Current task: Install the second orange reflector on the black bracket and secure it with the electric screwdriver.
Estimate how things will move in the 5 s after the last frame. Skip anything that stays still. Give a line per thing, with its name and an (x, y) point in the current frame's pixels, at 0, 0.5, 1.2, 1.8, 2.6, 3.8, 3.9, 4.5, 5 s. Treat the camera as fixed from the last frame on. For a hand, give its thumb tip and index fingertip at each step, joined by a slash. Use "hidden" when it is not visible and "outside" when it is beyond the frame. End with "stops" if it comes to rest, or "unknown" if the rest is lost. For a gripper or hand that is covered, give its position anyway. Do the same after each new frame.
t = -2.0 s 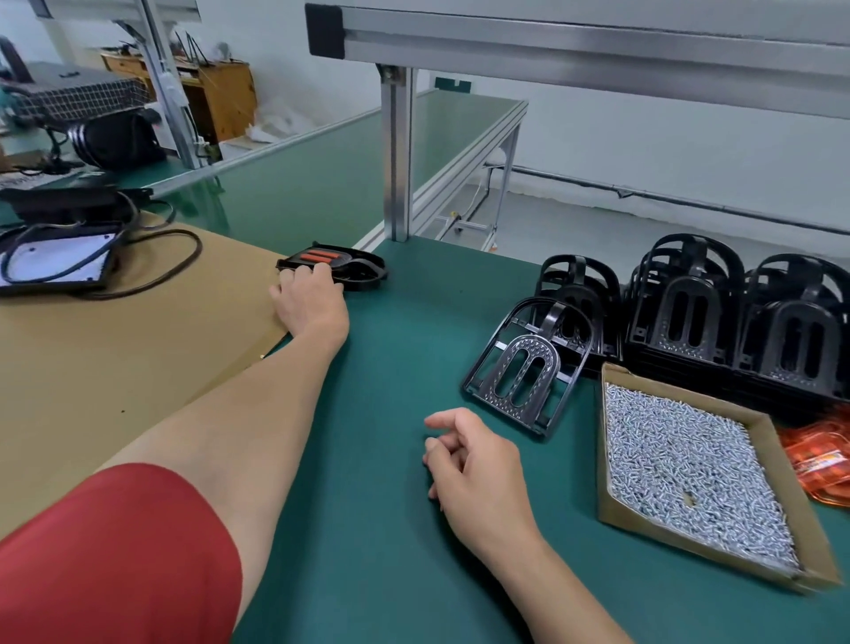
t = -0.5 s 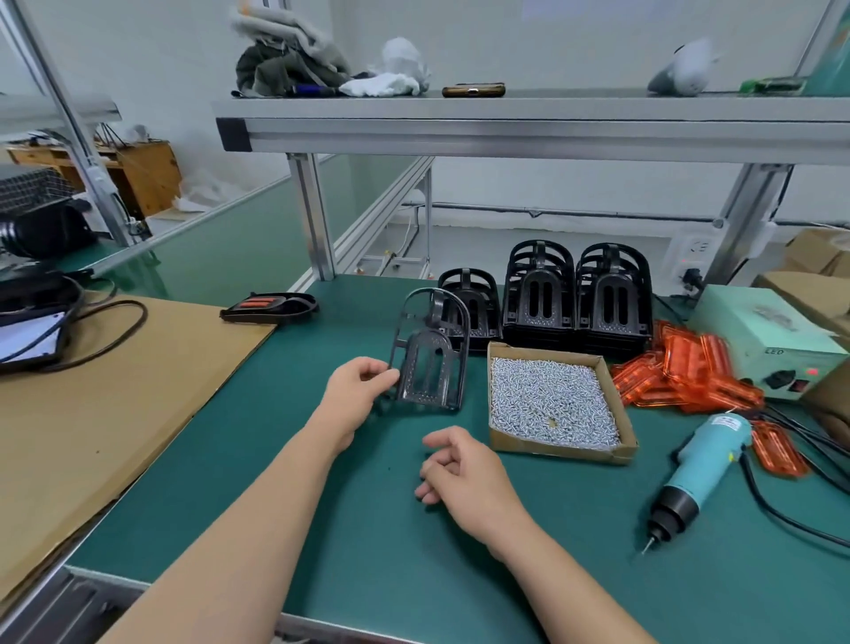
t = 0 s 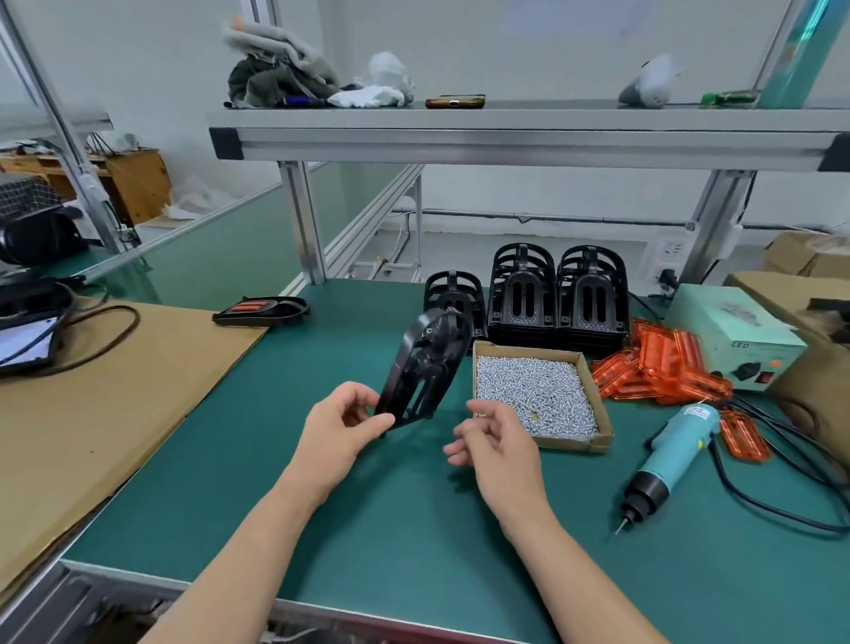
black plastic bracket: (425, 368) (455, 436) (458, 475) (485, 476) (492, 468) (477, 484) stops
orange reflector: (744, 436) (744, 436) (744, 436) (744, 436) (734, 421) (523, 413) (500, 421) (455, 452) (454, 457)
left hand: (391, 419)/(381, 411) (406, 474)/(400, 461) (446, 528)/(417, 406) (464, 539)/(438, 407) (451, 501)/(437, 411) (430, 465)/(416, 408) (427, 462)/(415, 408) (433, 467)/(430, 417) (433, 467)/(431, 428)
right hand: (470, 425)/(465, 407) (509, 403)/(512, 399) (516, 457)/(509, 445) (537, 435)/(529, 421) (736, 435)/(755, 418) (535, 420)/(528, 405) (513, 423)/(504, 411) (475, 436)/(452, 438) (469, 435)/(449, 438)

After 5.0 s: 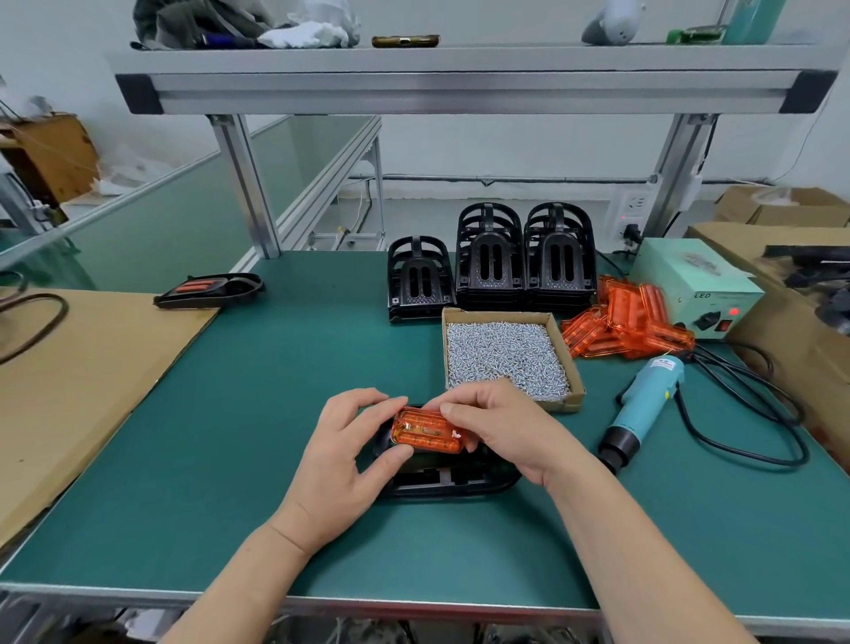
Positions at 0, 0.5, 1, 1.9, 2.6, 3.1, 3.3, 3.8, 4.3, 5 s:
orange reflector: (428, 430) (428, 421) (419, 412) (427, 410) (419, 444) (418, 449) (419, 450) (424, 448) stops
left hand: (406, 442)/(403, 402) (399, 435)/(388, 389) (411, 451)/(395, 405) (383, 438)/(387, 385) (384, 439)/(397, 435) (386, 444)/(394, 446) (387, 451)/(390, 452) (396, 448)/(405, 445) (393, 437)/(409, 416) (432, 369)/(439, 374)
right hand: (442, 405)/(421, 411) (432, 409)/(425, 406) (429, 422)/(415, 366) (438, 424)/(437, 397) (425, 448)/(430, 415) (430, 440)/(434, 431) (430, 438)/(433, 436) (479, 379)/(474, 390) (492, 379)/(490, 386) (437, 365)/(434, 361)

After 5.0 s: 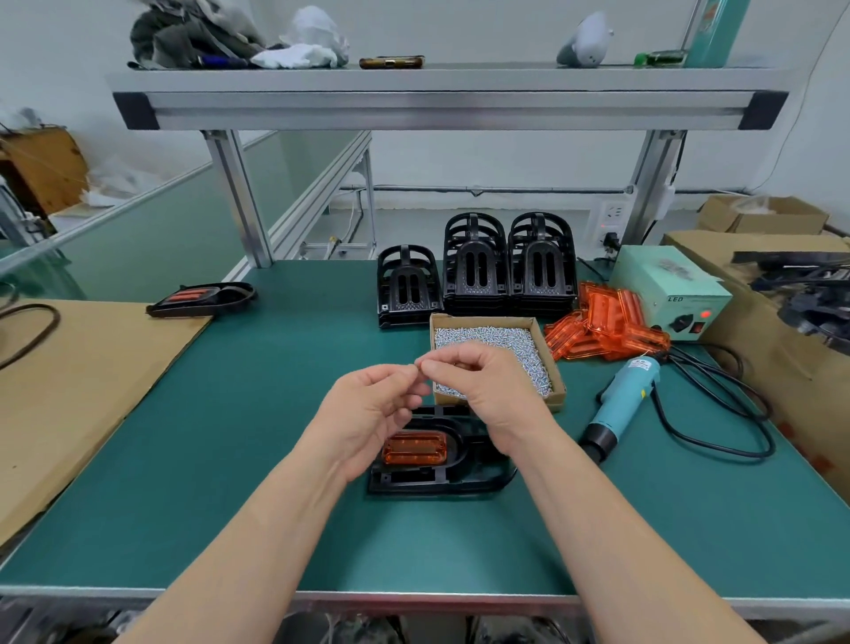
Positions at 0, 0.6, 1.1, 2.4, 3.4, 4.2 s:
teal electric screwdriver: (620, 405) (620, 405) (617, 407) (519, 347) (518, 344) (509, 344)
small silver screw: (417, 365) hidden hidden (385, 431) (401, 426) (399, 431)
left hand: (418, 371)/(425, 375) (372, 399)/(367, 402) (375, 415)/(374, 415) (405, 432)/(404, 435) (398, 431)/(400, 434) (400, 436)/(397, 431)
right hand: (423, 366)/(420, 363) (570, 349)/(592, 361) (585, 393)/(652, 386) (514, 311)/(527, 324) (503, 316)/(515, 333) (491, 316)/(502, 332)

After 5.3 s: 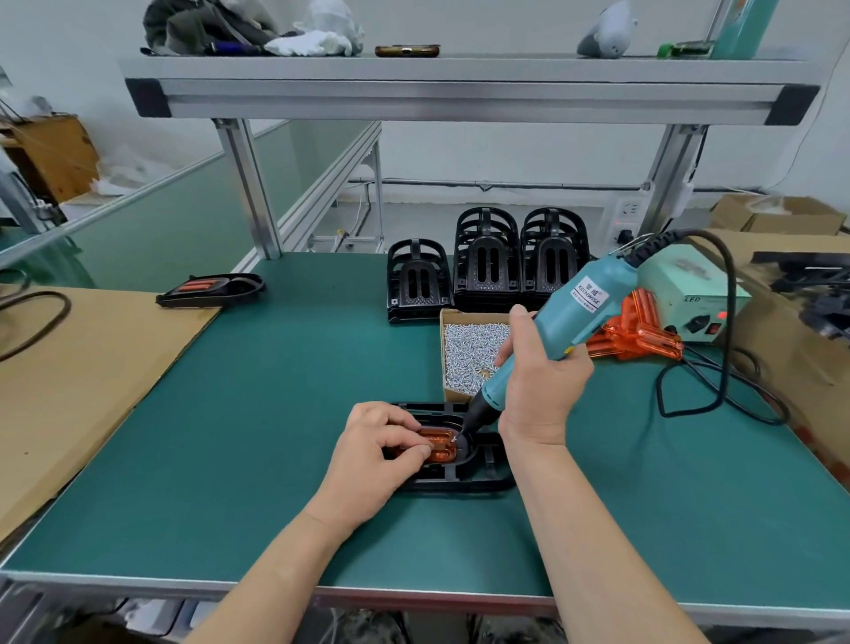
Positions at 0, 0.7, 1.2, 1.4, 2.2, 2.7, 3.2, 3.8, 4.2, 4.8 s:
teal electric screwdriver: (555, 335) (514, 314) (529, 324) (528, 323) (612, 367) (611, 405) (597, 402) stops
left hand: (426, 446)/(435, 448) (427, 446)/(435, 448) (427, 446)/(433, 450) (426, 447)/(435, 448) (425, 446)/(433, 454) (425, 447)/(433, 454) (426, 447)/(433, 456) (422, 442)/(427, 426) (422, 444)/(427, 413) (423, 445)/(424, 404)
right hand: (516, 308)/(525, 328) (470, 307)/(482, 327) (485, 299)/(489, 326) (484, 300)/(485, 326) (626, 336)/(609, 347) (594, 387)/(593, 395) (573, 406)/(554, 445) (535, 361)/(534, 362) (545, 360)/(540, 367) (461, 358)/(466, 374)

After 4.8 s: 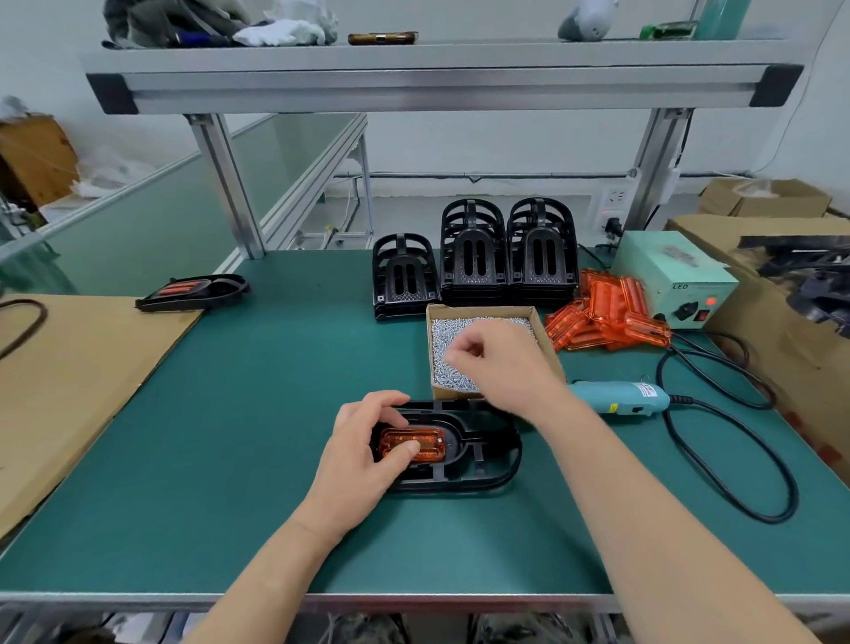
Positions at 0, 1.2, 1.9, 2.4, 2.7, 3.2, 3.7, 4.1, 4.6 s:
teal electric screwdriver: (595, 398) (581, 402) (584, 389) (547, 362) (518, 343) (509, 339) (497, 338) (490, 335) (485, 330)
left hand: (411, 444)/(411, 403) (387, 426)/(397, 422) (388, 430)/(399, 429) (388, 438)/(399, 417) (392, 437)/(398, 404) (391, 435)/(398, 402) (391, 436)/(402, 404) (389, 440)/(403, 408) (411, 453)/(378, 383)
right hand: (448, 354)/(453, 371) (574, 399)/(593, 396) (568, 370)/(575, 381) (526, 319)/(531, 331) (493, 300)/(505, 323) (485, 304)/(493, 324) (474, 308)/(480, 328) (471, 307)/(480, 326) (465, 297)/(475, 317)

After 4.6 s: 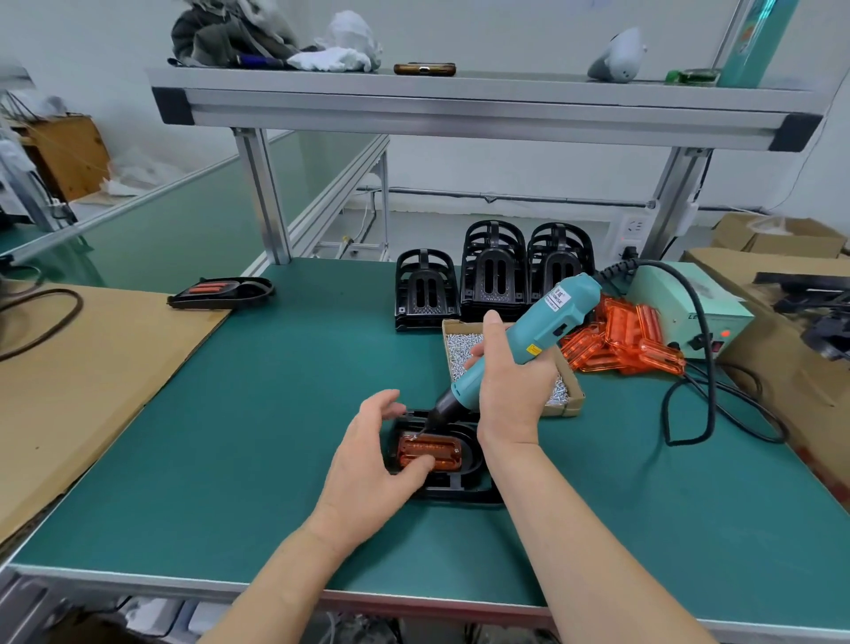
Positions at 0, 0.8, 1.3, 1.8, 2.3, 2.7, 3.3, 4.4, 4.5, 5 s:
teal electric screwdriver: (522, 344) (490, 334) (488, 332) (471, 327) (460, 324) (461, 325) (609, 363) (526, 360) stops
left hand: (429, 460)/(401, 391) (436, 490)/(382, 374) (435, 490)/(382, 375) (436, 488)/(382, 375) (436, 487)/(382, 377) (436, 488)/(384, 378) (434, 489)/(386, 380) (431, 492)/(416, 463) (432, 496)/(419, 465) (430, 499)/(432, 466)
right hand: (491, 313)/(500, 333) (453, 312)/(461, 328) (452, 313)/(462, 328) (430, 312)/(445, 326) (420, 319)/(432, 331) (419, 323)/(432, 333) (617, 323)/(606, 339) (531, 345)/(534, 350) (529, 354)/(536, 358) (539, 388)/(541, 378)

